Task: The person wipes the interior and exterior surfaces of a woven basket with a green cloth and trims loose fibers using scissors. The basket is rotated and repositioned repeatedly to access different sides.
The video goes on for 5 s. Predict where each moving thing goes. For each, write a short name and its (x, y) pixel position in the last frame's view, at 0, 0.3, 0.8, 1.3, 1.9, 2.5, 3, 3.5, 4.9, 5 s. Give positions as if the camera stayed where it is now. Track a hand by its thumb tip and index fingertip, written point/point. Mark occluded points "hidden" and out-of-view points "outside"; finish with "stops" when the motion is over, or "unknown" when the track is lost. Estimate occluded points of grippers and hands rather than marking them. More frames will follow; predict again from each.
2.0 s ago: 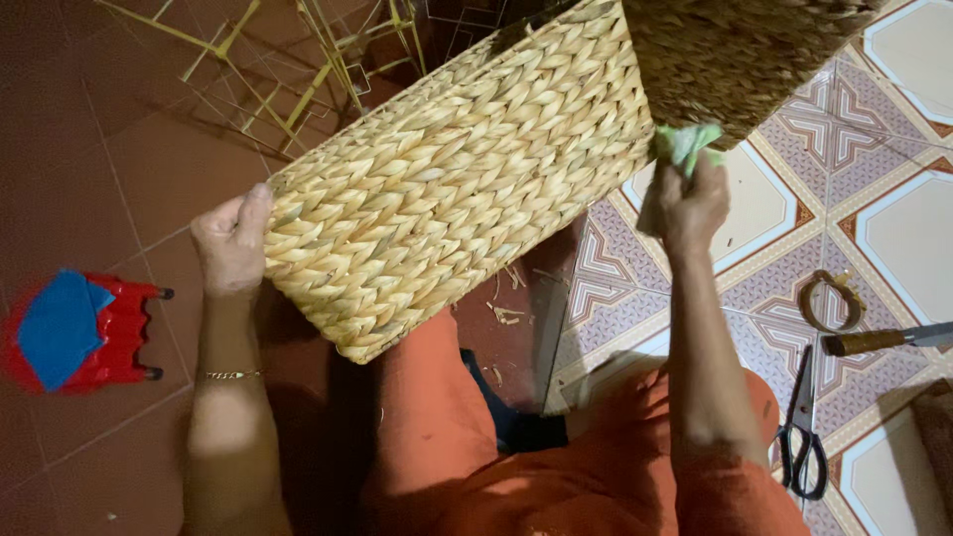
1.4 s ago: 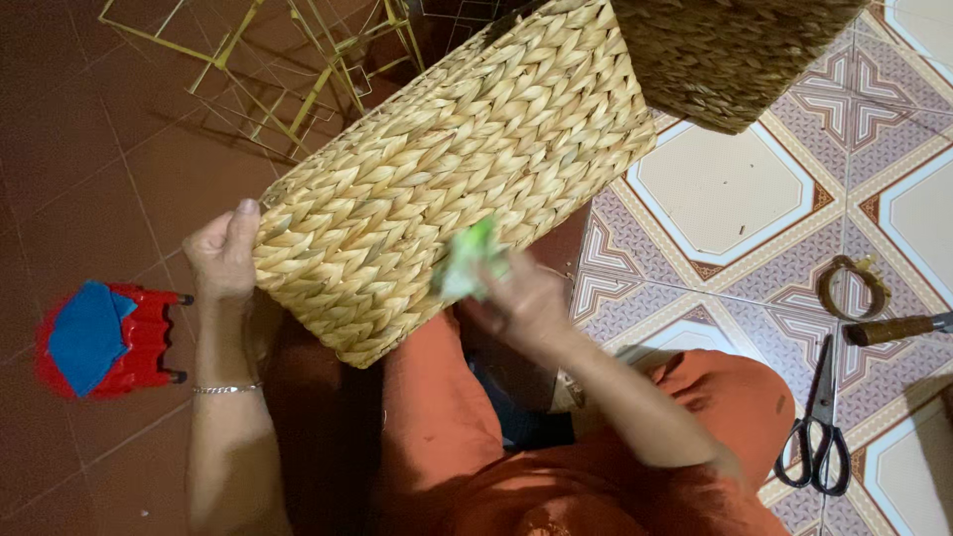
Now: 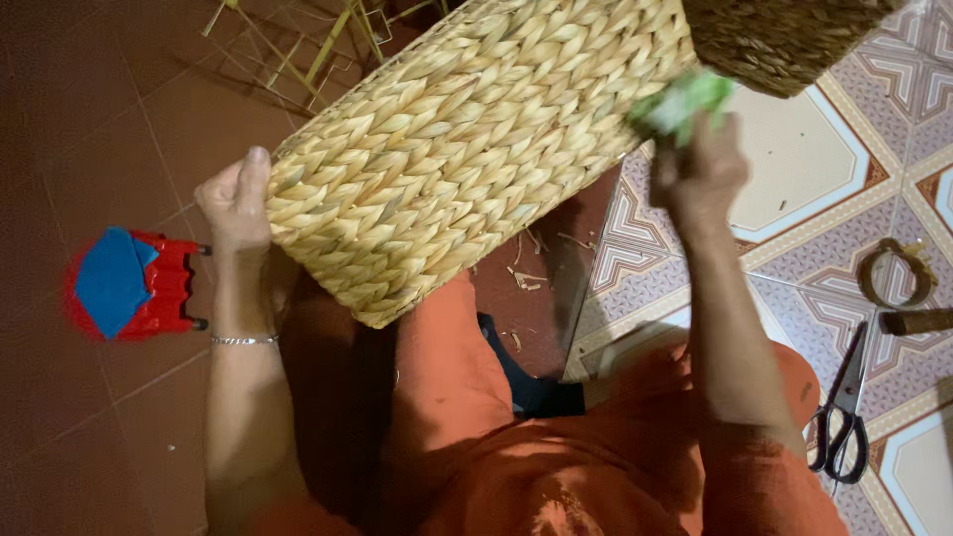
light woven rectangular basket: (476, 141) (476, 139) (478, 149) (528, 154) (526, 178) (533, 183) (555, 202) (558, 216) (545, 206) (545, 208)
green cloth: (683, 106) (606, 148) (547, 170) (786, 249) (733, 196) (742, 233) (729, 273) (518, 342) (547, 338) (548, 339)
left hand: (254, 155)/(271, 191) (254, 152)/(271, 193) (267, 158)/(277, 206) (498, 305)/(459, 321) (459, 331)/(451, 318) (375, 191)/(318, 111) (404, 177)/(346, 133) (404, 209)/(356, 174) (570, 267)/(580, 254) (601, 291)/(606, 283)
right hand: (674, 137)/(689, 110) (596, 176)/(603, 150) (556, 202)/(562, 167) (800, 242)/(811, 222) (728, 217)/(736, 208) (740, 249)/(747, 228) (709, 294)/(727, 278) (544, 375)/(532, 343) (557, 363)/(546, 333) (558, 364)/(546, 334)

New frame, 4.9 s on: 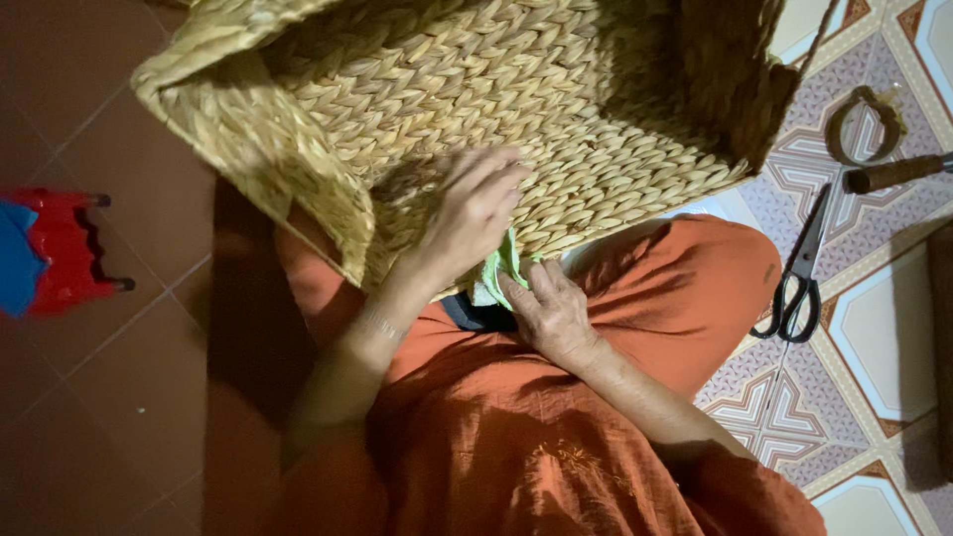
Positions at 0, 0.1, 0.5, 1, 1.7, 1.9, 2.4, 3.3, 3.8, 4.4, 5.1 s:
light woven rectangular basket: (476, 112) (478, 112) (469, 113) (435, 111) (452, 107) (436, 117) (439, 122) (442, 132) (446, 134) (461, 139) (468, 131)
green cloth: (500, 275) (501, 277) (507, 277) (539, 271) (684, 342) stops
black-handled scissors: (800, 272) (800, 272) (800, 272) (800, 272) (797, 269) (800, 260) (832, 290) (643, 281) (641, 275) (692, 241) (696, 230)
left hand: (517, 187)/(527, 169) (557, 206)/(563, 195) (570, 217)/(570, 217) (570, 216)/(571, 210) (562, 211)/(562, 209) (559, 211)/(557, 208) (556, 221)/(552, 218) (554, 215)/(546, 213) (540, 182)/(536, 185) (470, 144)/(476, 139) (474, 216)/(473, 216)
right hand: (514, 300)/(497, 273) (516, 300)/(497, 273) (517, 303)/(499, 272) (563, 302)/(545, 268) (794, 289)/(809, 284) (774, 297)/(808, 288) (839, 304)/(848, 289) (661, 323)/(662, 274) (660, 303)/(649, 259) (702, 293)/(716, 231) (709, 283)/(716, 218)

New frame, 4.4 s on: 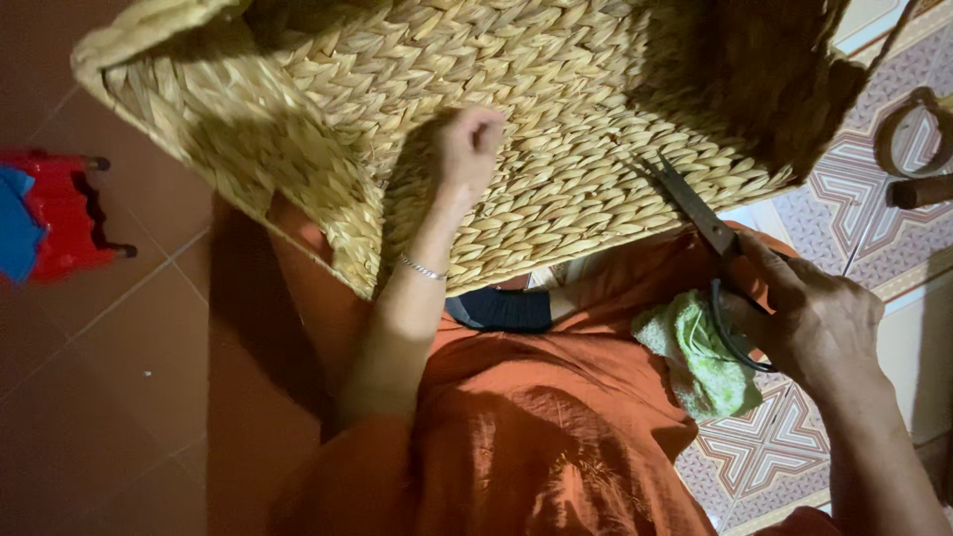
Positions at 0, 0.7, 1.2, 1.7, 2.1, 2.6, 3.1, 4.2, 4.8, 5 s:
light woven rectangular basket: (484, 119) (492, 110) (498, 109) (502, 107) (514, 102) (512, 103) (506, 105) (522, 96) stops
black-handled scissors: (722, 250) (728, 239) (723, 236) (724, 233) (618, 257) (548, 238) (547, 244) (593, 230) (525, 219) (523, 220)
left hand: (493, 125)/(501, 120) (491, 202)/(489, 202) (473, 198)/(481, 198) (463, 197)/(478, 193) (463, 195)/(473, 194) (459, 198)/(469, 199) (455, 177)/(462, 174) (446, 191)/(457, 198) (448, 186)/(453, 184) (447, 185)/(454, 182)
right hand: (726, 305)/(749, 242) (734, 296)/(751, 229) (724, 293)/(745, 230) (731, 291)/(751, 232) (659, 297)/(680, 274) (574, 281)/(630, 267) (574, 283)/(627, 277) (624, 273)/(642, 221) (545, 259)/(606, 240) (543, 252)/(601, 234)

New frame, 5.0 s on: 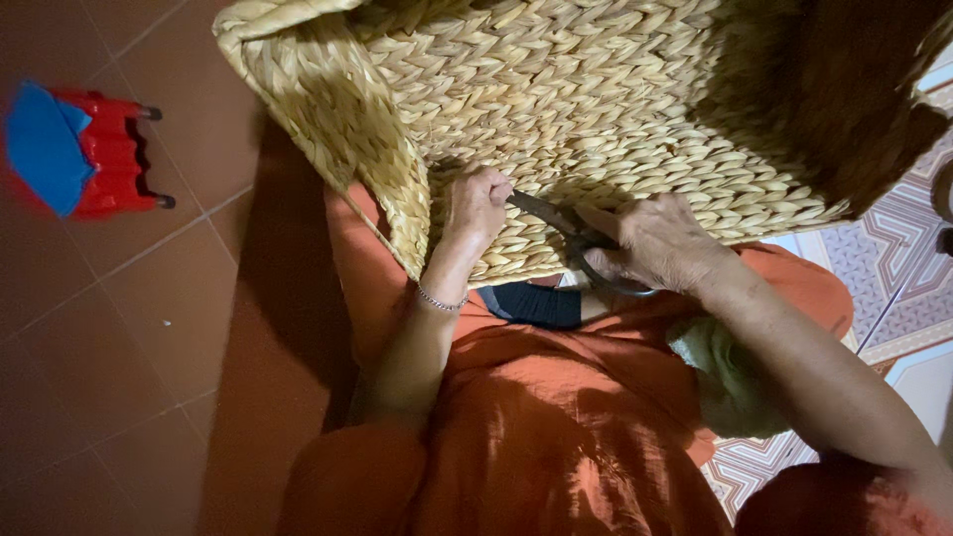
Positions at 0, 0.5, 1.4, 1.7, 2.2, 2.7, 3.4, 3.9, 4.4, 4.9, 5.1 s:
light woven rectangular basket: (581, 112) (587, 108) (561, 122) (563, 125) (565, 123) (550, 122) (533, 120) (533, 125) (536, 121) (544, 116) (545, 118)
black-handled scissors: (576, 231) (689, 209) (753, 231) (755, 232) (757, 236) (779, 240) (775, 246) (762, 254) (746, 241) (727, 236) (724, 237)
left hand: (498, 187)/(506, 186) (464, 149)/(459, 141) (541, 170)/(545, 181) (533, 168)/(541, 156) (546, 170)/(552, 181) (547, 154)/(550, 170) (654, 169)/(660, 171) (633, 167)/(635, 180) (646, 175)/(655, 151) (661, 172)/(660, 164) (658, 155)/(658, 153)
right hand: (589, 265)/(648, 256) (708, 261)/(736, 201) (754, 278)/(781, 231) (755, 275)/(784, 236) (755, 288)/(783, 241) (768, 284)/(796, 239) (766, 291)/(791, 241) (771, 301)/(784, 241) (751, 283)/(761, 226) (732, 276)/(740, 218) (731, 283)/(744, 222)

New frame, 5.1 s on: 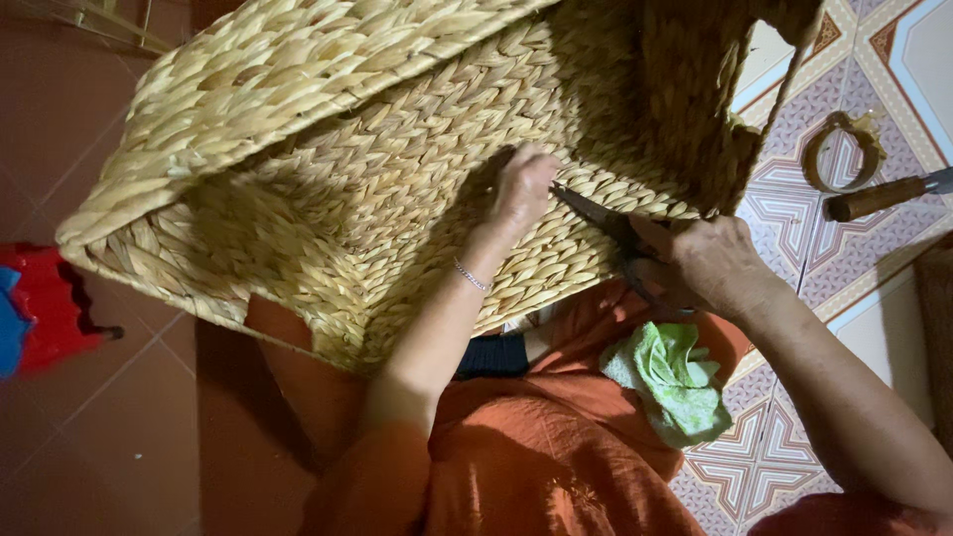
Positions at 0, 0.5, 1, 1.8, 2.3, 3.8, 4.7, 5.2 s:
light woven rectangular basket: (439, 156) (447, 153) (443, 154) (459, 137) (471, 133) hidden hidden (448, 184)
green cloth: (667, 381) (667, 381) (667, 381) (653, 384) (588, 219) (567, 216) (616, 291) (601, 254)
black-handled scissors: (621, 232) (723, 242) (791, 308) (762, 304) stops
left hand: (552, 166)/(553, 163) (541, 161)/(549, 155) (541, 154)/(543, 146) (523, 326)/(529, 262) (480, 321)/(479, 282) unknown
right hand: (640, 272)/(639, 212) (732, 278)/(748, 234) (777, 327)/(807, 314) (673, 405)/(676, 362) (597, 237)/(614, 206) (598, 240)/(598, 219) (646, 277)/(645, 255) (587, 245)/(592, 221)

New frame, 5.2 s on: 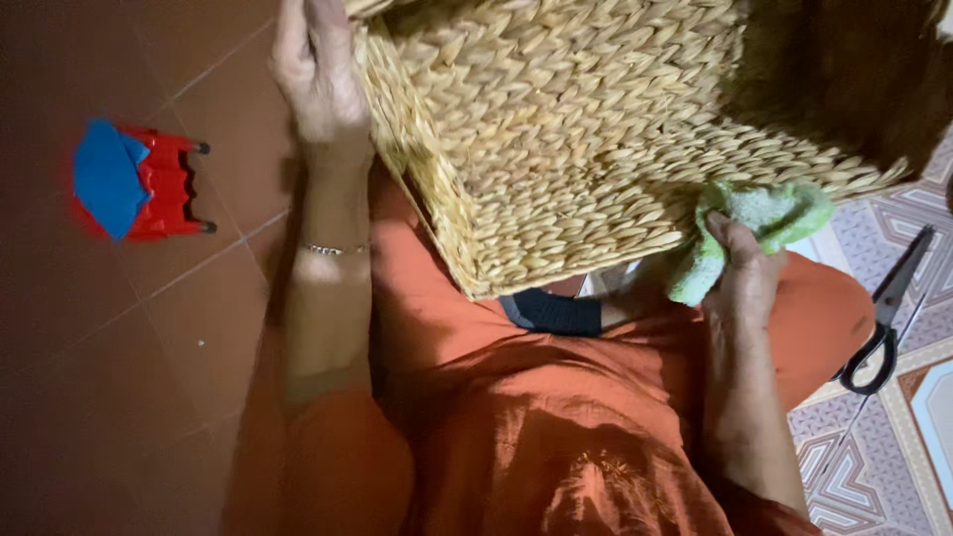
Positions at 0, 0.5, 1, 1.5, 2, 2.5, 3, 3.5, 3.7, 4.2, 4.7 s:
light woven rectangular basket: (625, 119) (761, 107) (751, 145) (736, 133) (797, 138) (807, 98) (817, 111) (807, 104) (794, 94) (769, 93) (748, 88)
green cloth: (749, 226) outside outside outside outside (621, 308) (728, 342) (769, 344) stops
black-handled scissors: (884, 317) (884, 317) (884, 317) (884, 317) (884, 317) (884, 317) (884, 317) (889, 299) (874, 292) (941, 391) (844, 278)
left hand: (330, 12)/outside (429, 112)/(468, 94) (551, 115)/(526, 50) (571, 133)/(563, 133) (674, 186)/(649, 123) (694, 197)/(670, 117) (711, 199)/(695, 102) (710, 210)/(701, 119) (711, 201)/(705, 108) (690, 210)/(676, 122) (670, 224)/(660, 141)
right hand: (724, 224)/(731, 204) outside outside outside (943, 242)/outside (624, 304)/(648, 286) (716, 386)/(775, 330) (853, 329)/(885, 326) (834, 328)/(867, 331) (927, 389)/outside (838, 318)/(870, 277)

